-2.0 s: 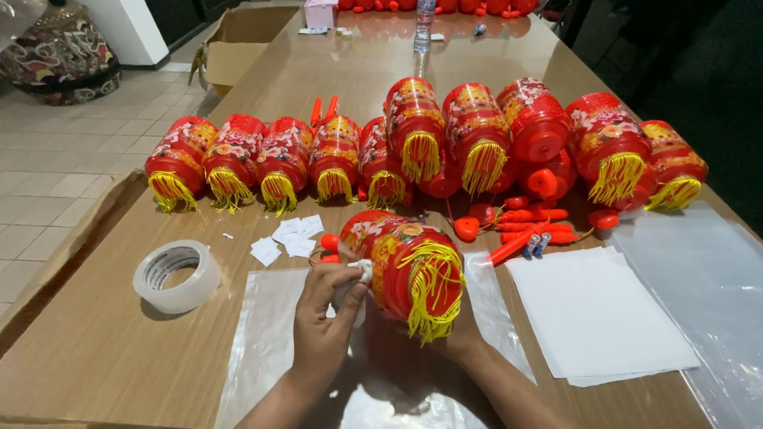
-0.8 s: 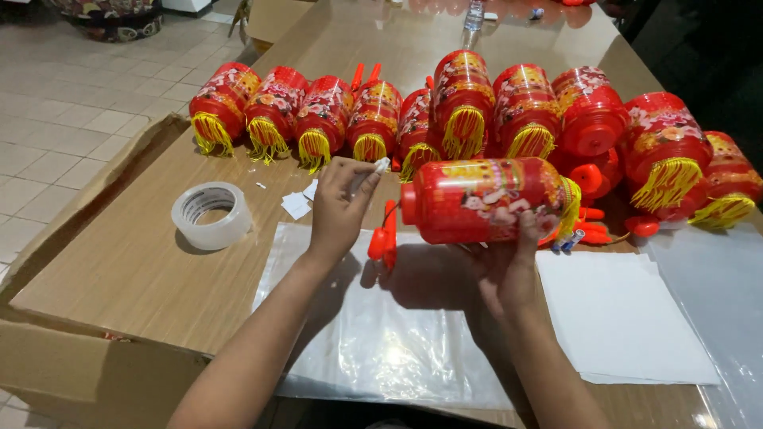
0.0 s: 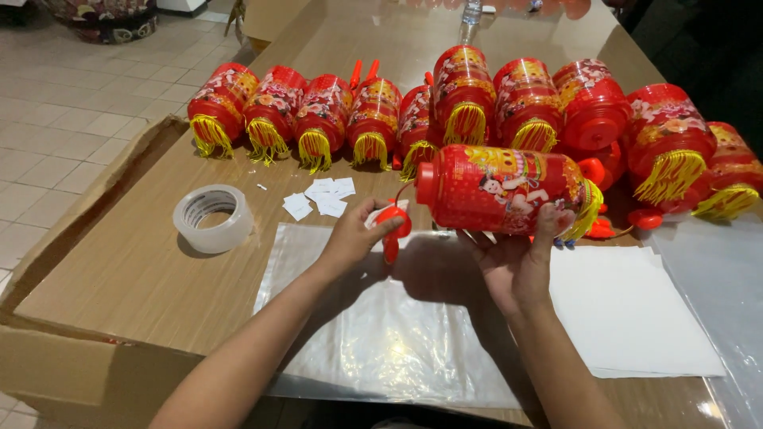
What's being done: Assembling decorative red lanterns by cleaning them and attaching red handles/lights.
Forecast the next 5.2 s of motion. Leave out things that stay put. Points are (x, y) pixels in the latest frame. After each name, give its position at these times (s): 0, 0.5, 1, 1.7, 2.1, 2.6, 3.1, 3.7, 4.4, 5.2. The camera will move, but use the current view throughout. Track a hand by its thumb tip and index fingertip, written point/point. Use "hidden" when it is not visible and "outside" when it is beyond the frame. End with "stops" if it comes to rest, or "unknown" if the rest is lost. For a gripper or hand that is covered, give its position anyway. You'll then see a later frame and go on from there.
red lantern with yellow tassel: (503, 191) (520, 281) (569, 284) (549, 268) stops
crumpled white tissue: (379, 216) (392, 270) (424, 255) (420, 265) (420, 242) (456, 264) (431, 261) (455, 274) (438, 270) (415, 281)
red handle tube: (391, 243) (400, 248) (439, 234) (441, 261) (422, 285) (443, 266) (463, 247) hidden hidden (428, 292)
red heart-shaped cord ornament: (395, 222) (398, 283) (431, 269) (431, 288) (438, 266) (439, 271) (441, 276) (446, 271) (452, 265) (441, 270)
left hand: (405, 227)/(397, 214) (400, 268)/(402, 274) (444, 261)/(441, 262) (445, 283)/(429, 276) (436, 246)/(426, 242) (447, 287)/(451, 274) (439, 266)/(442, 257) (449, 285)/(455, 269) (442, 272)/(436, 265) (433, 253)/(434, 265)
right hand: (562, 204)/(507, 193) (562, 304)/(532, 277) (617, 307)/(564, 278) (510, 311)/(465, 320) (450, 262)/(434, 266) (473, 253)/(449, 251) (465, 255)/(439, 257) (485, 254)/(444, 252) (473, 257)/(439, 253) (444, 272)/(446, 259)

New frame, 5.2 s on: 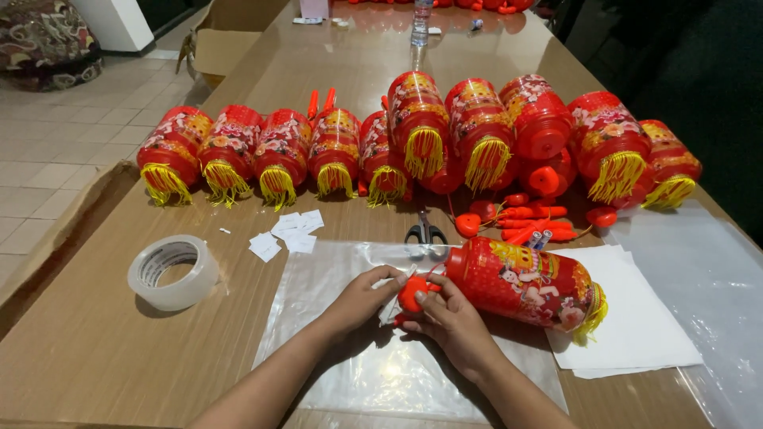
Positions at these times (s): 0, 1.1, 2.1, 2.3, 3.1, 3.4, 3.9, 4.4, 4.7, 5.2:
crumpled white tissue: (391, 307) (370, 257) (404, 294) (405, 289) (375, 247) (384, 251) (378, 260) (337, 259) (328, 253) (369, 263)
red handle tube: (405, 318) (410, 315) (430, 277) (408, 280) (376, 220) (394, 223) (367, 247) (365, 283) (360, 279) (376, 240)
red heart-shaped cord ornament: (416, 293) (418, 289) (432, 300) (436, 301) (418, 284) stops
red handle cap: hidden (405, 322) (412, 313) (403, 321) (395, 275) (413, 263) (398, 276) (403, 274) (406, 274) (411, 272)
left hand: (406, 277)/(408, 288) (385, 251)/(391, 260) (415, 289)/(422, 287) (407, 283)/(420, 280) (377, 252)/(391, 237) (383, 260)/(396, 242) (365, 242)/(378, 237) (316, 223)/(336, 252) (307, 221)/(326, 250) (331, 240)/(365, 255)
right hand: (420, 294)/(420, 280) (429, 287)/(431, 277) (439, 285)/(444, 281) (443, 285)/(445, 279) (399, 306)/(407, 261) (414, 279)/(409, 248) (396, 276)/(386, 277) (369, 301)/(376, 292) (372, 305)/(383, 295) (396, 269)/(399, 260)

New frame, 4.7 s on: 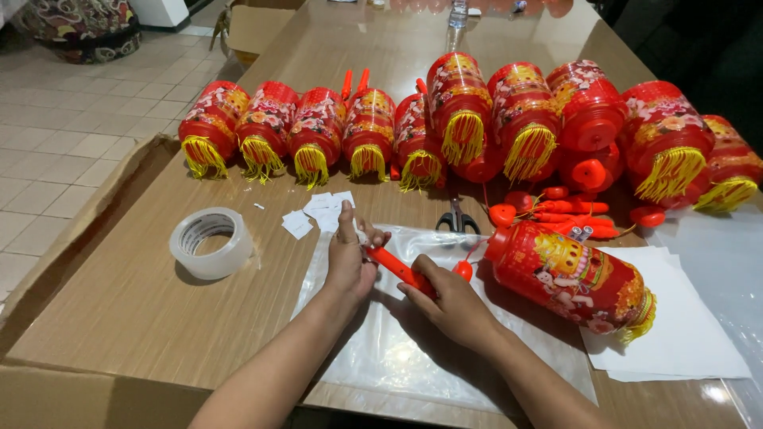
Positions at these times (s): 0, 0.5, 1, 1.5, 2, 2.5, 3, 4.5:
crumpled white tissue: (361, 236) (402, 248) (433, 282) (419, 264) (405, 244) (419, 256) (410, 256) (316, 199)
red handle tube: (392, 265) (412, 226) (444, 226) (471, 240) (450, 258) (429, 278) (427, 273) (443, 249)
red handle cap: (440, 262) (445, 261) (443, 266) (440, 270) (433, 289) hidden hidden hidden
left hand: (342, 203)/(359, 233) (366, 223)/(397, 240) (445, 268)/(451, 255) (452, 280)/(446, 278) (411, 261)/(413, 236) (423, 265)/(431, 239) (426, 257)/(421, 228) (312, 185)/(312, 194)
right hand: (404, 291)/(414, 282) (431, 257)/(434, 248) (448, 262)/(435, 249) (451, 254)/(451, 240) (435, 273)/(430, 259) (418, 286)/(405, 271) (417, 281)/(409, 259) (438, 274)/(444, 253)

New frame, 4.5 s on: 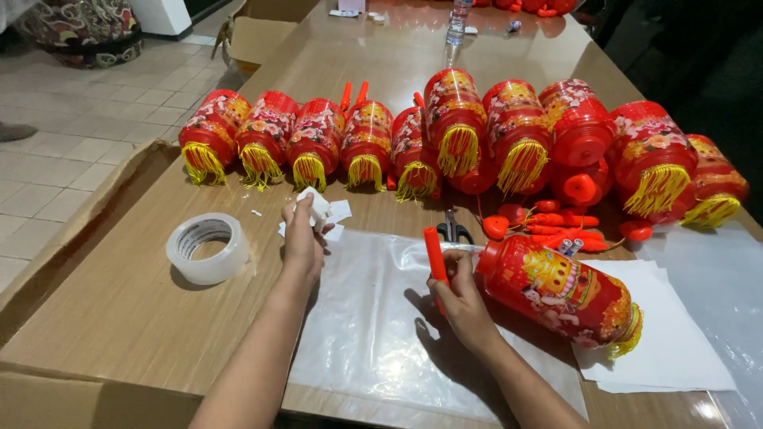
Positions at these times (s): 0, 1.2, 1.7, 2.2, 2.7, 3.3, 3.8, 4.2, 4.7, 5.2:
crumpled white tissue: (314, 206) (401, 213) stops
red handle tube: (436, 257) (397, 249) (423, 280) (411, 295) (403, 301) (402, 307) (402, 298) (378, 322) (388, 312) (380, 257)
red handle cap: hidden (418, 286) (437, 285) (427, 297) (425, 301) (427, 307) (426, 297) (431, 312) (427, 309) (408, 315)
left hand: (310, 193)/(310, 202) (398, 237)/(383, 208) (412, 298)/(419, 270) (415, 315)/(414, 295) (418, 322)/(415, 303) (417, 329)/(409, 324) (411, 317)/(402, 314) (413, 339)/(398, 347) (412, 329)/(413, 325) (399, 237)/(405, 233)
right hand: (432, 282)/(438, 262) (410, 300)/(418, 268) (428, 283)/(417, 269) (419, 309)/(422, 288) (418, 313)/(420, 299) (416, 319)/(420, 309) (418, 301)/(418, 300) (424, 324)/(423, 315) (422, 315)/(420, 302) (400, 328)/(402, 312)

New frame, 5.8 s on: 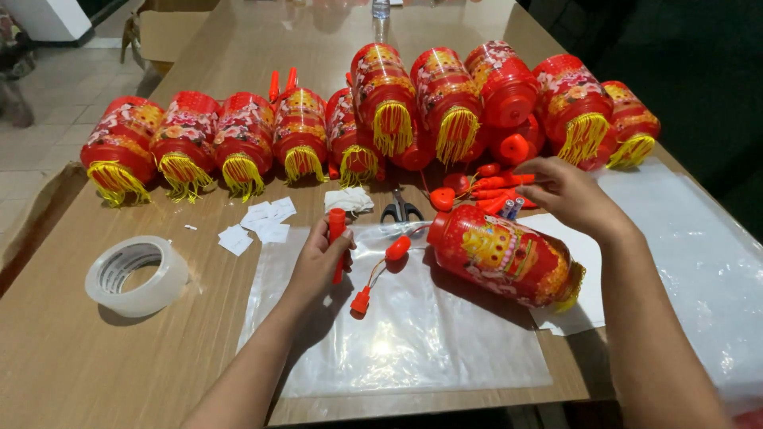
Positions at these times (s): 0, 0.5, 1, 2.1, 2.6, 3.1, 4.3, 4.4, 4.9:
red handle tube: (337, 243) (341, 240) (354, 243) (360, 249) (345, 238) (348, 243) (348, 237) (349, 241) (358, 250)
red handle cap: (360, 302) (360, 302) (360, 302) (360, 302) (360, 302) (360, 302) (384, 236) (383, 240) (386, 246)
blue AA battery: (507, 209) (483, 197) (454, 184) (372, 229) hidden hidden hidden hidden hidden
blue AA battery: (516, 207) (491, 202) (460, 197) (381, 204) (349, 210) (346, 214) (367, 231) (367, 236) hidden
left hand: (349, 234)/(350, 224) (351, 237)/(352, 228) (368, 245)/(370, 225) (376, 255)/(377, 234) (357, 235)/(356, 216) (358, 237)/(362, 217) (357, 245)/(358, 223) (358, 247)/(360, 224) (364, 258)/(368, 239)
right hand: (518, 197)/(513, 175) (507, 212)/(503, 197) (473, 187)/(462, 169) (376, 218)/(373, 190) (378, 225)/(373, 209) (363, 234)/(342, 199) (374, 254)/(374, 229) (373, 255)/(372, 229) (382, 261)/(375, 238)

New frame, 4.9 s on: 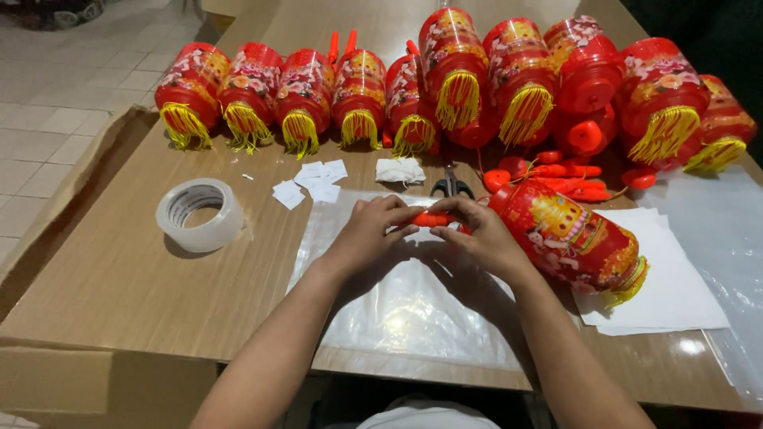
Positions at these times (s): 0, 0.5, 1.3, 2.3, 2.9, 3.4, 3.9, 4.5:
red handle tube: (411, 219) (408, 225) (411, 233) (413, 239) (414, 229) (410, 222) (419, 225) (425, 223)
red handle cap: (438, 219) (437, 224) (431, 233) (433, 234) (437, 227) (443, 228) (436, 225) (446, 224)
left hand: (417, 227)/(422, 210) (421, 227)/(422, 215) (415, 234)/(420, 235) (417, 235)/(422, 247) (426, 239)/(426, 223) (429, 236)/(435, 225) (432, 248)/(431, 222) (434, 230)/(430, 222)
right hand: (434, 233)/(430, 210) (434, 237)/(430, 217) (425, 245)/(421, 226) (426, 246)/(421, 231) (428, 228)/(423, 231) (438, 213)/(427, 231) (437, 220)/(431, 230) (430, 232)/(426, 225)

